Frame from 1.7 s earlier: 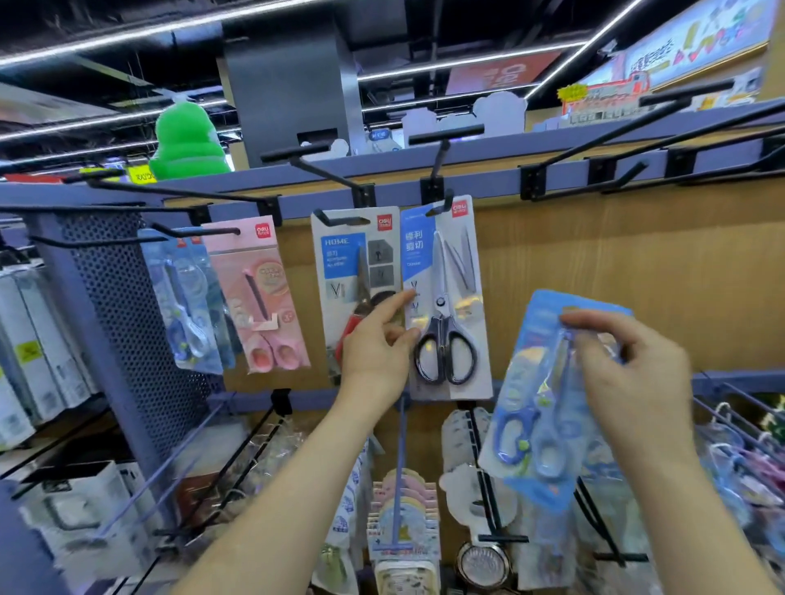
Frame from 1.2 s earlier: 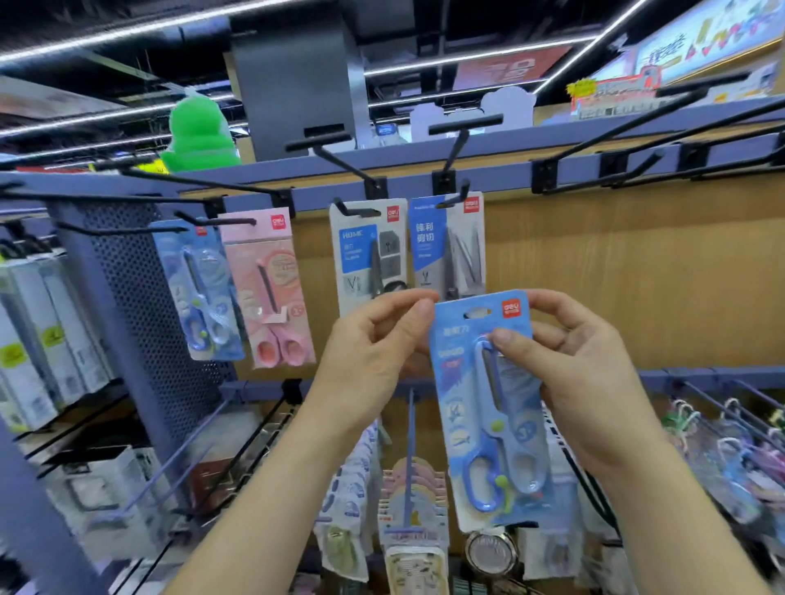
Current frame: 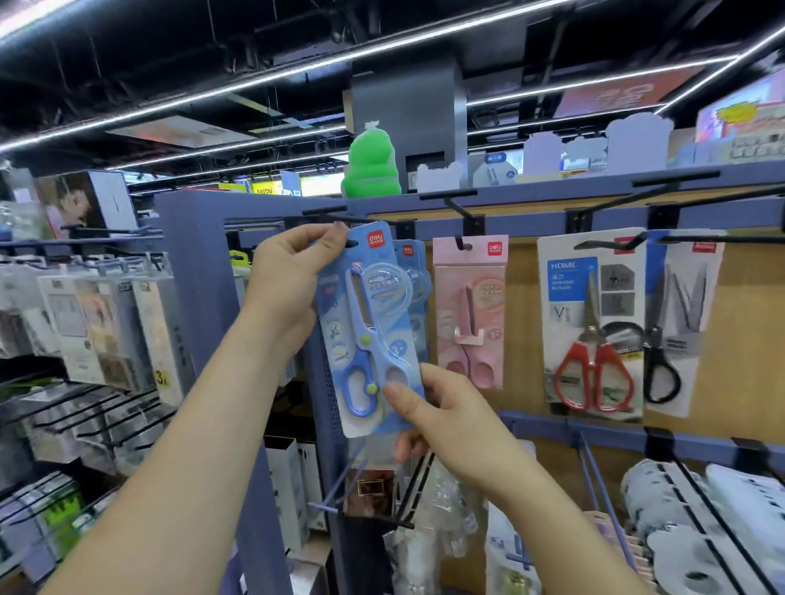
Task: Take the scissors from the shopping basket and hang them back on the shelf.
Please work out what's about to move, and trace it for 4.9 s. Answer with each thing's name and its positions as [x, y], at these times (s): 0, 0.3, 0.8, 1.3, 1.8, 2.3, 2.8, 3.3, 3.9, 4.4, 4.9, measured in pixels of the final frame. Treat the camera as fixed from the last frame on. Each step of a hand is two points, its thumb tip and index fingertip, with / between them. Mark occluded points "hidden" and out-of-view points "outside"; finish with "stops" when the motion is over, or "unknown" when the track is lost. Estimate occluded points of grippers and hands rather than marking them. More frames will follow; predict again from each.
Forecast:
light blue children's scissors pack: [370, 329] [359, 327] [374, 332] [387, 308] [395, 307] stops
left hand: [343, 227]/[348, 233] [342, 228]/[347, 234] [350, 258]/[360, 246] [370, 302]/[370, 301] [463, 423]/[485, 418] outside unknown
right hand: [386, 383]/[380, 395] [386, 405]/[373, 402] [395, 405]/[397, 416] [433, 403]/[420, 380] [572, 529]/[545, 514] unknown

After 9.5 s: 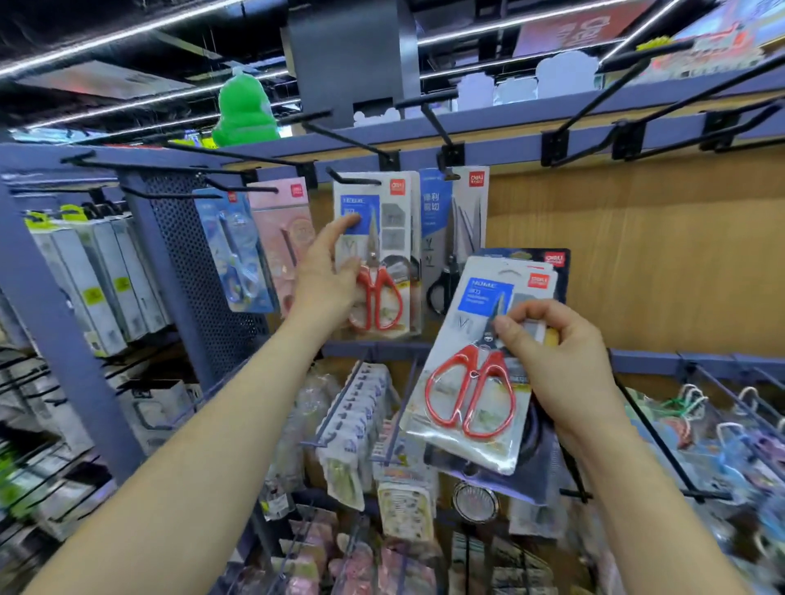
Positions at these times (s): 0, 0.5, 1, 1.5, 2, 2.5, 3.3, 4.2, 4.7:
red-handled scissors pack: [375, 254] [402, 238] stops
red-handled scissors pack: [481, 362] [476, 365] [462, 338] [531, 299] [632, 280] [573, 261] [601, 177] hidden hidden
red-handled scissors pack: hidden hidden [498, 325] [587, 351] [663, 341] [671, 343] [589, 329] [604, 274] [557, 250]
large scissors on dark card with yellow label: [527, 380] [530, 374] [514, 408] [637, 415] [718, 408] [760, 418] [721, 414] [729, 399] [686, 371]
left hand: [354, 260]/[361, 213] [361, 275]/[366, 239] [426, 291]/[427, 294] [496, 244]/[497, 233] [581, 207]/[571, 108] [546, 211]/[547, 170] [584, 250]/[581, 247] [582, 191]/[591, 129] [528, 261]/[530, 208]
right hand: [494, 319]/[504, 317] [485, 322]/[532, 266] [514, 328]/[505, 303] [615, 344]/[626, 301] [700, 329]/[715, 281] [738, 335]/[751, 289] [695, 362]/[706, 303] [711, 320]/[669, 310] [681, 324]/[677, 308]

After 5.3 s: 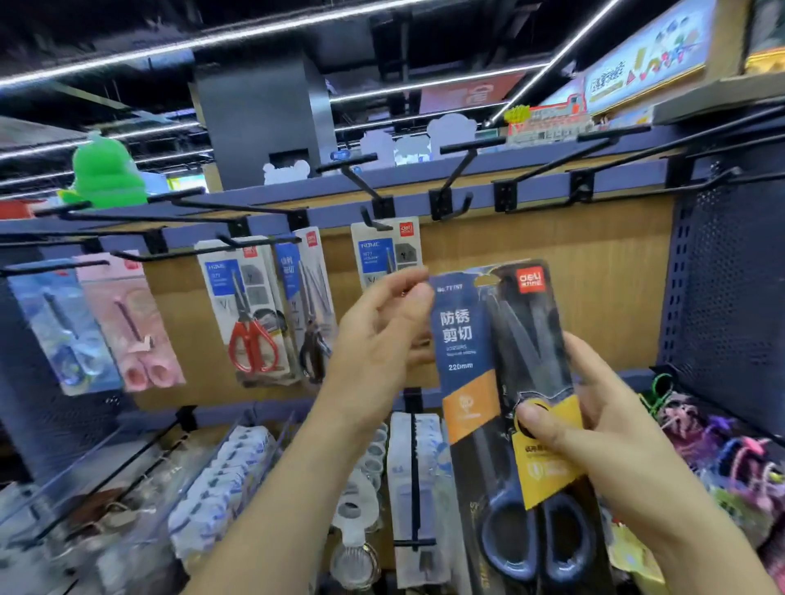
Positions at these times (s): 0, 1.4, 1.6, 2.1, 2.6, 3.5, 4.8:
red-handled scissors pack: [243, 310] [243, 310] [243, 310] [244, 313] [226, 323] [324, 309] [391, 289]
large scissors on dark card with yellow label: [515, 423] [483, 334] [468, 316] [455, 297] stops
left hand: [428, 287]/[435, 270] [427, 318]/[430, 279] [369, 345]/[393, 330] [240, 316]/[195, 303] [195, 319]/[191, 310] [320, 227]/[317, 221] [373, 320]/[371, 274]
right hand: [514, 415]/[527, 330] [492, 380]/[499, 350] [477, 350]/[481, 333] [471, 364]/[516, 323] [300, 367]/[303, 331] [343, 357]/[343, 320] [489, 399]/[474, 392]

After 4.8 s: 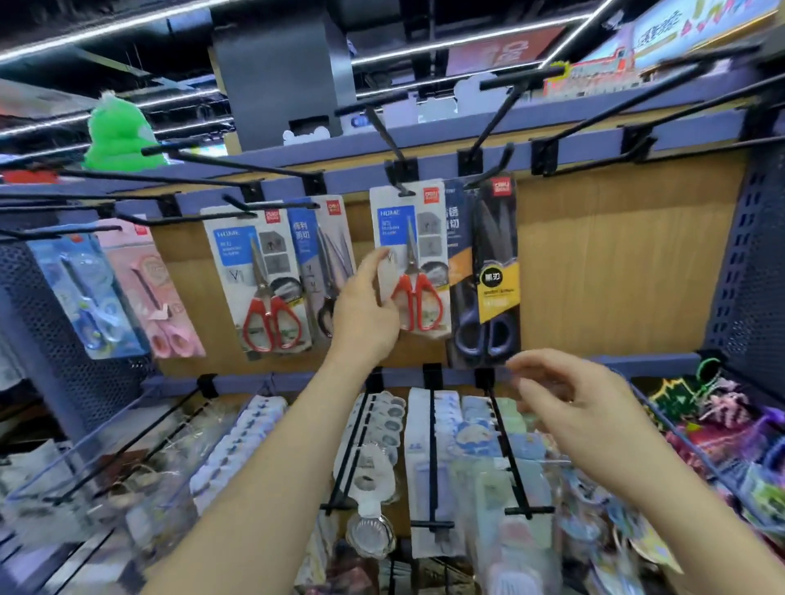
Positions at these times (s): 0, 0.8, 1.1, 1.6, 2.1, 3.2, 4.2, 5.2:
left hand: [392, 293]/[391, 244] outside outside outside outside outside unknown
right hand: [517, 382]/[500, 373] outside unknown

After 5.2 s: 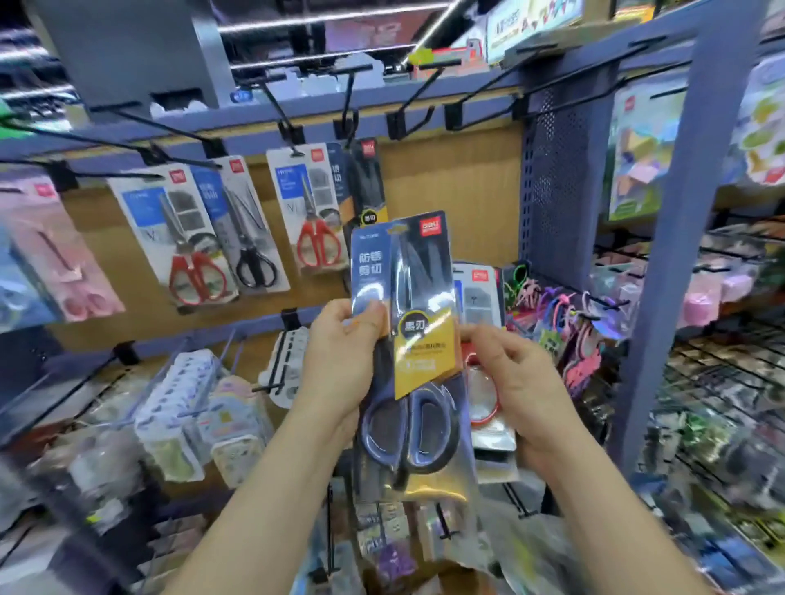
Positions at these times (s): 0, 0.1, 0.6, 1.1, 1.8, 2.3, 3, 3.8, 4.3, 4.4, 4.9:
large scissors on dark card with yellow label: [408, 356] [400, 331] [390, 240] [385, 234] [361, 219] [363, 177] stops
red-handled scissors pack: [481, 356] [470, 335] [458, 257] [445, 251] [469, 258] [440, 264] [365, 244] [307, 205] [301, 224] [300, 224] [305, 213]
large scissors on dark card with yellow label: hidden hidden [468, 249] [456, 257] hidden hidden [439, 290] [393, 274] [373, 267] [372, 264] [399, 259]
left hand: [378, 299]/[381, 315] [368, 274]/[369, 287] [354, 201]/[357, 203] [362, 227]/[363, 183] [363, 247]/[349, 208] [424, 243]/[399, 231] [330, 237]/[339, 230] [274, 189]/[261, 147] [261, 199]/[253, 154] [265, 203]/[259, 160] [278, 222]/[271, 182]
right hand: [469, 332]/[439, 342] [440, 341]/[435, 332] [429, 275]/[424, 260] [420, 244]/[411, 245] [464, 256]/[474, 217] [433, 269]/[458, 213] [448, 263]/[437, 257] [392, 245]/[375, 244] [358, 226]/[341, 232] [352, 229]/[337, 233] [398, 241]/[383, 229]

